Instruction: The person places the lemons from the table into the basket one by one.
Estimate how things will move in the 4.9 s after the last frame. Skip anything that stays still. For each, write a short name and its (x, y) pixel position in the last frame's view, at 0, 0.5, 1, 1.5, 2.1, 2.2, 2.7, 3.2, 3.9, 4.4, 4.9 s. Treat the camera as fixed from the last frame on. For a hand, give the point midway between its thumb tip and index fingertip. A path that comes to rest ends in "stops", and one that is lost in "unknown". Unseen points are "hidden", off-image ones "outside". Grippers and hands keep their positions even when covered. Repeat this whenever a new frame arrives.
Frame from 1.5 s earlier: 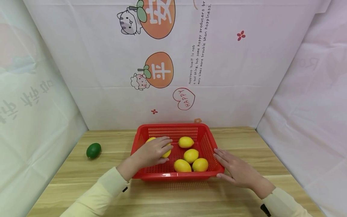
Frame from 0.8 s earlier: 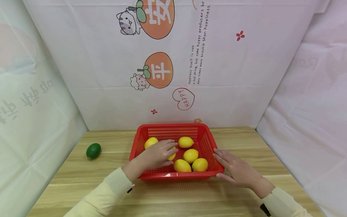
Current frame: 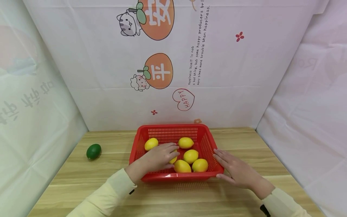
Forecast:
yellow lemon: (171, 158) (172, 159) (156, 169) stops
left hand: (181, 161) (182, 163) (180, 161) (177, 161) (168, 156) (166, 155) (157, 152) (144, 147) (124, 142) (113, 142) (108, 144)

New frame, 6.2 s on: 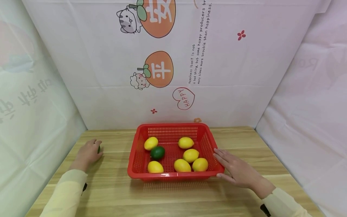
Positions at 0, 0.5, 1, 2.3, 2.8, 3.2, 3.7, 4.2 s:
green lemon: (94, 150) (94, 150) (95, 149) (100, 144) (106, 141) (111, 138) (117, 135) (124, 134)
left hand: (105, 148) (103, 149) (102, 149) (108, 144) (112, 141) (117, 139) (123, 137) (129, 135)

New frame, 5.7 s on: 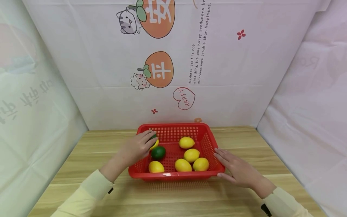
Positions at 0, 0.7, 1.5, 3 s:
green lemon: (151, 138) (165, 146) (171, 151) (173, 158)
left hand: (158, 145) (171, 150) (178, 157) (175, 158)

